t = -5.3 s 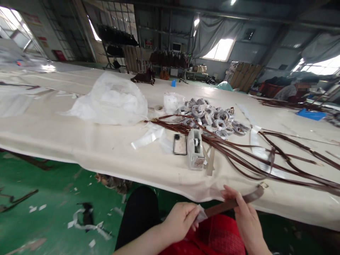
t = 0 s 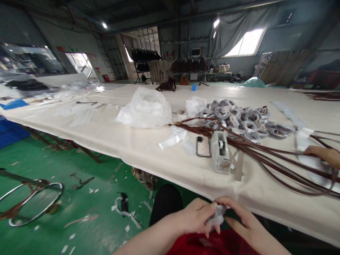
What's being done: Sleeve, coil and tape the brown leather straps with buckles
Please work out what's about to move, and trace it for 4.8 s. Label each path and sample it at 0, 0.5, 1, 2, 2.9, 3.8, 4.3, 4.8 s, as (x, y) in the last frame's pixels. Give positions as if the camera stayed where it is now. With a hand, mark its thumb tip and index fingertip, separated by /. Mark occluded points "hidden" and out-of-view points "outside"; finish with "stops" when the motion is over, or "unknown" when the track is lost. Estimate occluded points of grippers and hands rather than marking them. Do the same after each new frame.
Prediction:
brown leather buckle strap in a clear sleeve: (217, 216) (190, 178) (213, 210) (209, 201) (199, 188) (203, 219) (208, 208) (210, 213)
left hand: (214, 200)/(219, 234) (188, 181)/(196, 173) (211, 197)/(214, 222) (210, 208)/(206, 206) (183, 161)/(201, 165) (208, 203)/(206, 230) (196, 186)/(213, 212) (215, 205)/(209, 202)

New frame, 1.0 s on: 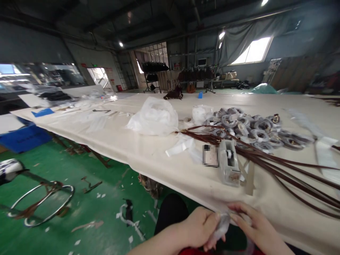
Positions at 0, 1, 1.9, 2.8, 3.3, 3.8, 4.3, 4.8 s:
brown leather buckle strap in a clear sleeve: (222, 227) (218, 216) (207, 200) (211, 236) (217, 224) (219, 230) (222, 220) (223, 225)
left hand: (219, 211)/(224, 241) (219, 223)/(214, 221) (190, 170)/(209, 176) (216, 219)/(214, 249) (204, 198)/(223, 229) (225, 221)/(218, 217) (212, 201)/(213, 211) (217, 205)/(218, 203)
right hand: (232, 219)/(231, 219) (230, 221)/(229, 231) (208, 249)/(205, 238) (225, 230)/(217, 230) (224, 231)/(219, 220) (219, 228)/(215, 223) (224, 220)/(221, 218) (225, 232)/(227, 232)

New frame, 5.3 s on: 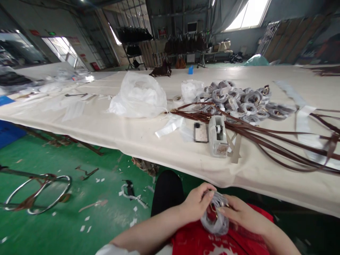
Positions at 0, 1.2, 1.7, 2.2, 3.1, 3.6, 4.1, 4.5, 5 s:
brown leather buckle strap in a clear sleeve: (215, 215) (219, 206) (216, 223) (219, 206) (221, 205) (219, 220) (219, 220) (218, 220) (223, 226)
white and tan paper strip: (236, 149) (236, 149) (236, 149) (236, 149) (254, 150) (249, 175) (241, 214) (224, 211) (226, 205)
left hand: (213, 193)/(216, 194) (213, 200)/(211, 206) (217, 203)/(215, 208) (216, 202)/(214, 205) (217, 201)/(215, 204) (218, 200)/(217, 204) (218, 199)/(218, 204) (218, 199)/(219, 205) (225, 211)/(220, 217)

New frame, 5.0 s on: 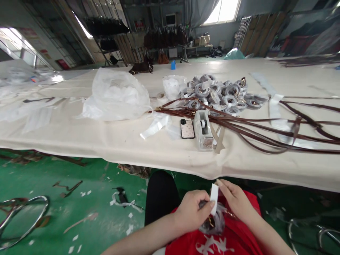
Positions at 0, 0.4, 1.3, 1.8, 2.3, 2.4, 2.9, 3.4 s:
white and tan paper strip: (214, 198) (217, 202) (215, 197) (214, 197) (215, 199) (216, 199) (216, 203) (214, 209)
left hand: (214, 204)/(210, 211) (215, 208)/(213, 216) (212, 201)/(210, 211) (213, 205)/(211, 210) (213, 209)/(209, 195) (214, 209)/(209, 196) (216, 216)/(212, 198) (210, 209)/(216, 205)
right hand: (218, 182)/(215, 192) (209, 197)/(210, 205) (215, 199)/(215, 207) (216, 195)/(215, 201) (213, 202)/(216, 208) (213, 202)/(215, 209) (214, 208)/(219, 210) (221, 209)/(209, 209)

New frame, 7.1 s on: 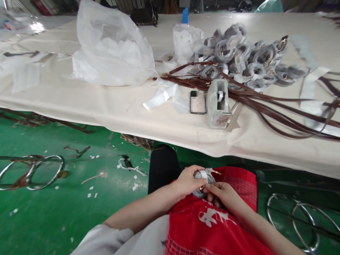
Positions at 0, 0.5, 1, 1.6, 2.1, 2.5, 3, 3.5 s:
brown leather buckle strap in a clear sleeve: (203, 184) (205, 186) (203, 186) (206, 188) (213, 189) (220, 201) (219, 197) (214, 192)
white and tan paper strip: (202, 175) (204, 179) (202, 177) (203, 180) (211, 183) (214, 196) (215, 193) (213, 185)
left hand: (207, 181)/(205, 171) (206, 183)/(207, 174) (203, 181)/(204, 174) (204, 182)/(204, 182) (202, 185)/(203, 180) (206, 194)/(210, 193) (207, 191)/(210, 185) (207, 188)/(209, 166)
right hand: (204, 183)/(205, 195) (207, 192)/(206, 200) (210, 195)/(212, 207) (214, 186)/(203, 177) (220, 177)/(212, 181) (225, 179)/(223, 187) (213, 178)/(215, 188) (216, 182)/(213, 185)

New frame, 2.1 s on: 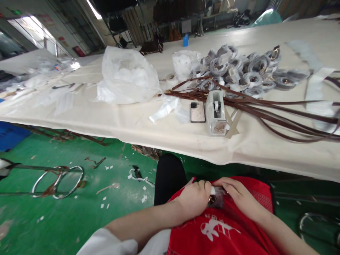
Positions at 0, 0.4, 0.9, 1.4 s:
brown leather buckle strap in a clear sleeve: (216, 197) (222, 208) (220, 205) (217, 200)
white and tan paper strip: (213, 191) (215, 204) (216, 200) (216, 193)
left hand: (205, 193)/(206, 187) (207, 201)/(211, 200) (208, 198)/(212, 192) (210, 196)/(212, 173)
right hand: (221, 184)/(214, 188) (223, 184)/(223, 194) (213, 184)/(216, 194) (217, 189)/(215, 192)

